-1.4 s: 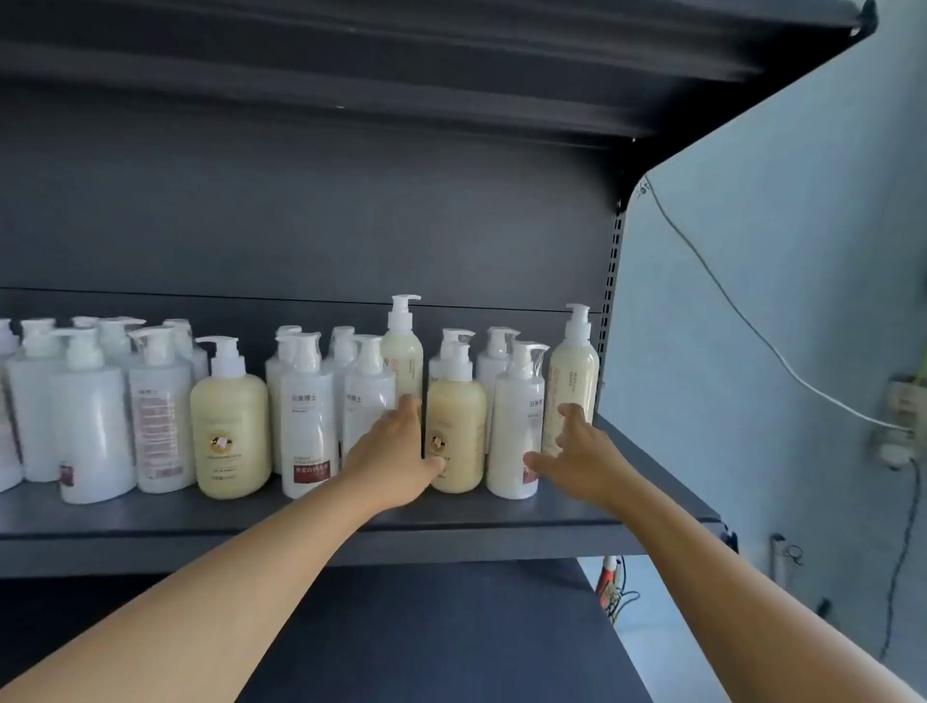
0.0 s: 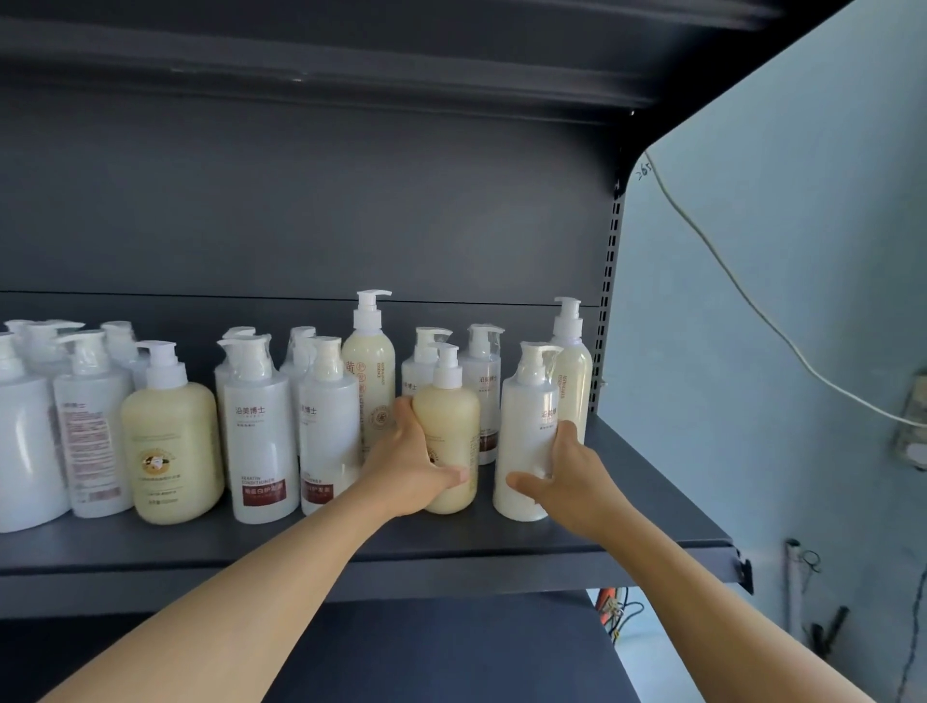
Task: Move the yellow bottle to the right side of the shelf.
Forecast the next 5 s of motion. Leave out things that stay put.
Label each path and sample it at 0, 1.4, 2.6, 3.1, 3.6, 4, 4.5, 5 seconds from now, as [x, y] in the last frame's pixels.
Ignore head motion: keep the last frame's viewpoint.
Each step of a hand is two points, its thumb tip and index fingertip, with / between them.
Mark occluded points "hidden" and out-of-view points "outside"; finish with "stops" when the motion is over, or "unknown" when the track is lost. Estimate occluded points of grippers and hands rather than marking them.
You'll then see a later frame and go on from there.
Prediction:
squat yellow pump bottle: [446, 442] [409, 461] [569, 443] stops
squat yellow pump bottle: [172, 448] [172, 448] [172, 448] [172, 448] [172, 448] [172, 448] [158, 451] [119, 466]
white pump bottle with red label: [526, 442] [471, 418] stops
tall pale yellow pump bottle: [569, 380] [563, 405] [598, 391] [606, 360] stops
white pump bottle with red label: [329, 435] [329, 435] [329, 435] [329, 435] [329, 435] [329, 435] [320, 437] [300, 425]
white pump bottle with red label: [261, 442] [261, 442] [261, 442] [261, 442] [261, 442] [261, 442] [261, 442] [228, 438]
left hand: [468, 467]/[422, 410] [434, 488]/[383, 427] [592, 469]/[542, 411] [538, 483]/[505, 415] [305, 479]/[284, 413] [213, 419]/[189, 346] [210, 432]/[172, 327] [175, 441]/[109, 323]
right hand: [506, 469]/[541, 435] [527, 453]/[581, 409] [606, 437]/[613, 406] [617, 416]/[624, 381] [405, 438]/[420, 374] [305, 454]/[355, 397] [256, 486]/[346, 416] [230, 477]/[337, 396]

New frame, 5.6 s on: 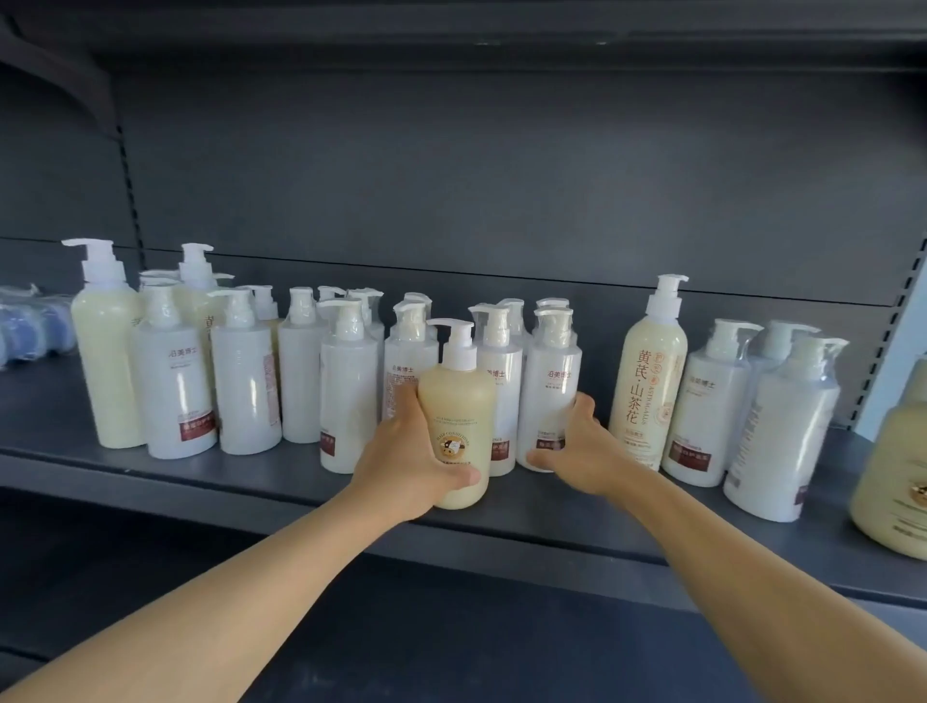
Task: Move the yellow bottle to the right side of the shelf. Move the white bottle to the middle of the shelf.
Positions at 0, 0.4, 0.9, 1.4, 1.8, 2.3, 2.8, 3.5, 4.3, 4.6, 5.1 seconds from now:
squat yellow pump bottle: [898, 475] [898, 475] [898, 475] outside outside outside stops
squat yellow pump bottle: [456, 431] [517, 442] [746, 489] [863, 492] [876, 483] stops
white pump bottle with red label: [782, 439] [782, 439] [782, 439] [782, 439] [782, 439] [782, 439] [783, 441] [755, 450] [587, 431] stops
white pump bottle with red label: [708, 413] [708, 413] [708, 413] [708, 413] [708, 413] [708, 413] [697, 418] [658, 441] [514, 430] stops
white pump bottle with red label: [771, 362] [771, 362] [771, 362] [771, 362] [771, 362] [771, 362] [771, 362] [771, 362] [771, 362] [771, 362] [763, 411]
left hand: [479, 471]/[432, 392] [541, 485]/[498, 405] [784, 547]/[722, 441] [919, 550]/[828, 468] [925, 534]/[831, 450] [797, 480]/[755, 411] [715, 333]/[725, 301] [687, 331]/[683, 329] [531, 321]/[539, 319] [541, 328]/[543, 323] [546, 331]/[543, 316]
right hand: [525, 454]/[564, 397] [644, 488]/[656, 422] [926, 548]/outside [911, 496]/outside outside outside [803, 347]/[798, 340] [756, 346]/[792, 361] [586, 331]/[599, 339] [760, 286]/[744, 290] [776, 339]/[775, 338]

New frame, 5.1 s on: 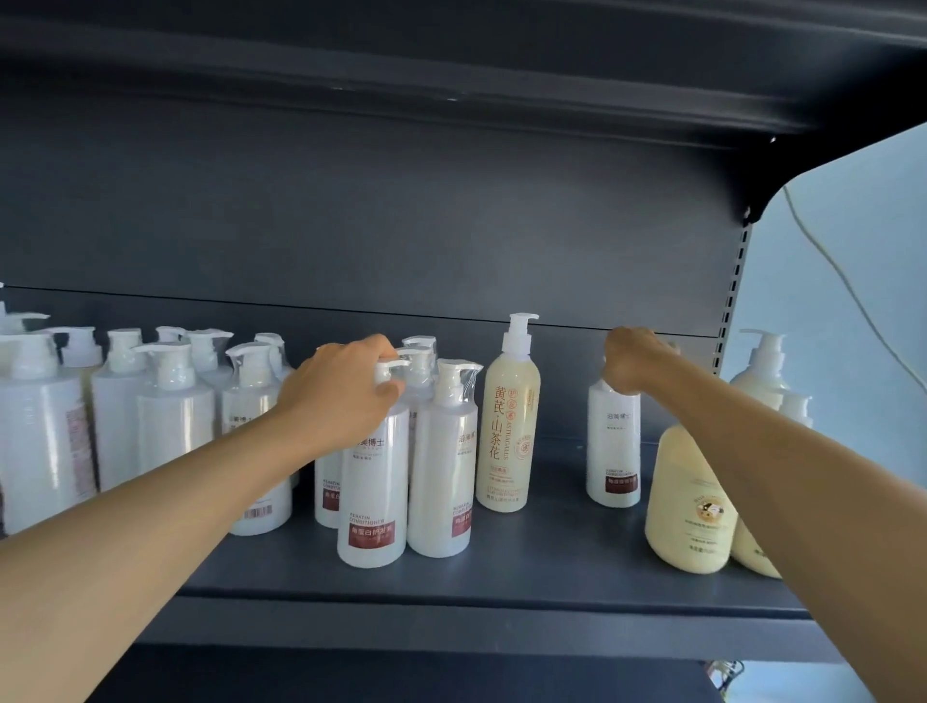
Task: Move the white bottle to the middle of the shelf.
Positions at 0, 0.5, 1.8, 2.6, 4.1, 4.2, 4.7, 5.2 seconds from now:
white pump bottle with red label: [443, 473] [443, 473] [397, 461] [378, 471] stops
white pump bottle with red label: [374, 478] [380, 488] [333, 470] [320, 465] [292, 467] stops
white pump bottle with red label: [614, 438] [546, 486] [454, 474] [445, 448] [401, 429] stops
white pump bottle with red label: [175, 417] [175, 417] [175, 417] [175, 417] [175, 417] [175, 417] [172, 458] [187, 456]
white pump bottle with red label: [43, 442] [43, 442] [43, 442] [43, 442] [31, 456] [32, 452] [53, 460] [74, 467]
left hand: [395, 372]/[396, 357] [411, 413]/[366, 348] [346, 493]/[321, 436] [346, 495]/[286, 445] [39, 369]/[40, 313] [25, 338]/[37, 310] [65, 332]/[70, 332] [108, 396]/[81, 333]
right hand: [617, 371]/[617, 370] [557, 375]/[571, 388] [443, 509]/[463, 458] [443, 486]/[463, 488] [154, 333]/[152, 313] [141, 331]/[141, 315] [154, 430]/[164, 368] [166, 429]/[176, 334]

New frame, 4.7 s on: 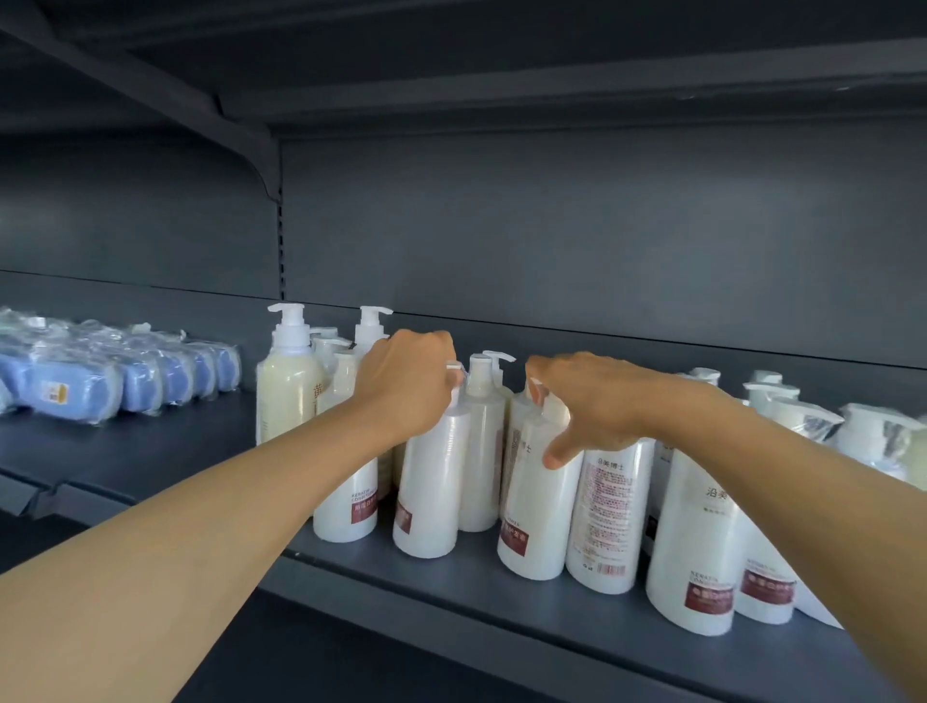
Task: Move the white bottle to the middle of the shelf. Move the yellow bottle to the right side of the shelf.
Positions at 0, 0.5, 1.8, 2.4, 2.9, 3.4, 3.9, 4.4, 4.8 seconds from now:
white pump bottle with red label: [540, 493] [549, 491] [573, 474] [566, 470] stops
white pump bottle with red label: [432, 475] [454, 487] [516, 481] [512, 477] [490, 481] stops
squat yellow pump bottle: hidden [416, 434] [416, 434] [416, 434] [418, 438] [423, 434] [418, 452] [418, 478] [417, 476]
left hand: [449, 358]/[444, 357] [496, 425]/[456, 359] [539, 532]/[504, 399] [511, 529]/[501, 434] [425, 362]/[438, 331] [425, 354]/[426, 361] [420, 357]/[425, 363] [430, 364]/[421, 377] [434, 397]/[424, 383]
right hand: [539, 464]/[535, 399] [544, 464]/[538, 365] [659, 543]/[725, 435] [641, 490]/[683, 386] [501, 331]/[489, 314] [482, 357]/[498, 366] [477, 359]/[492, 362] [475, 364]/[488, 365] [457, 369]/[466, 371]

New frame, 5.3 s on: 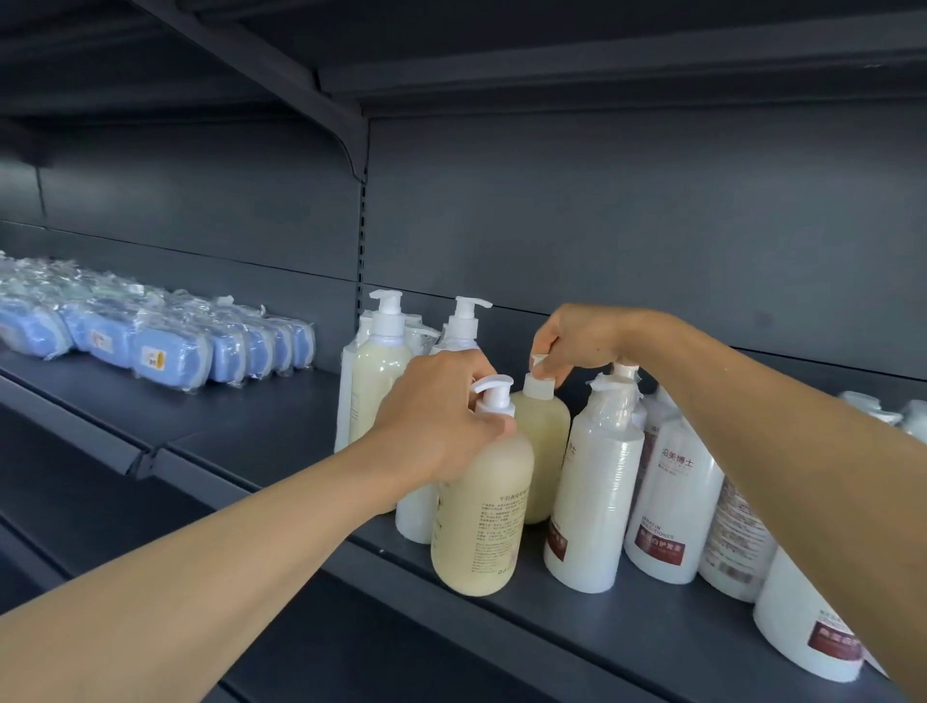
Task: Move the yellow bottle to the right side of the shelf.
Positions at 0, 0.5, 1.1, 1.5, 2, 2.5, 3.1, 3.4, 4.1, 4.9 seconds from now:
squat yellow pump bottle: [482, 506] [451, 511] [412, 509] [414, 521] [770, 628] outside outside outside outside outside
squat yellow pump bottle: [540, 449] [523, 478] [497, 475] [528, 467] outside outside outside outside outside hidden
left hand: [511, 419]/[500, 402] [483, 412]/[470, 405] [452, 412]/[439, 401] [462, 412]/[459, 393] [823, 484]/[808, 448] outside outside outside outside outside
right hand: [535, 373]/[541, 378] [515, 413]/[546, 410] [511, 407]/[550, 380] [565, 367]/[609, 385] outside outside outside outside outside unknown

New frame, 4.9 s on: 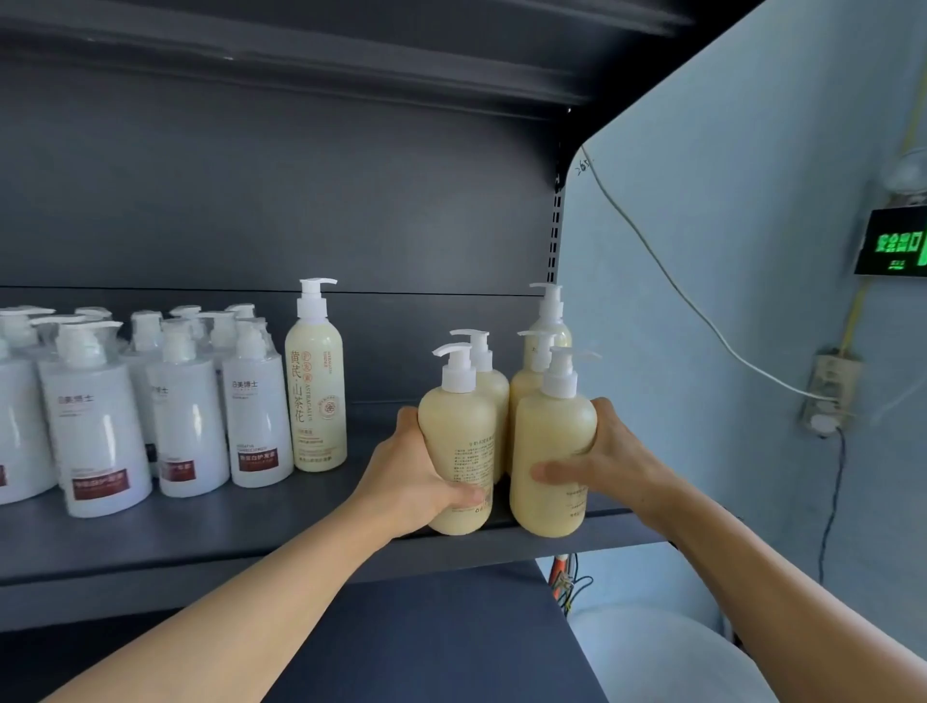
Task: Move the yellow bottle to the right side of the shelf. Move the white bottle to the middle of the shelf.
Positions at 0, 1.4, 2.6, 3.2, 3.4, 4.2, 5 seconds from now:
white pump bottle with red label: [187, 422] [187, 422] [187, 422] [182, 422] [173, 423] [125, 427] [87, 421]
white pump bottle with red label: [97, 432] [97, 432] [97, 432] [104, 430] [98, 430] [44, 431] [1, 428]
white pump bottle with red label: [258, 415] [258, 415] [258, 413] [267, 408] [254, 405] [212, 403] [182, 402]
squat yellow pump bottle: [458, 454] [417, 430] stops
squat yellow pump bottle: [552, 457] [485, 430] [485, 430] [485, 430] [485, 430] hidden hidden
left hand: [486, 494]/[441, 425] [391, 464]/[379, 412] [8, 438]/[25, 349] [133, 454]/[107, 339] [122, 456]/[108, 344] [61, 469]/[55, 345] [21, 455]/[8, 337]
right hand: [526, 474]/[564, 418] [486, 451]/[504, 427] [171, 446]/[279, 368] [179, 454]/[265, 381] [164, 455]/[240, 382] [130, 476]/[199, 391] [98, 469]/[178, 393]

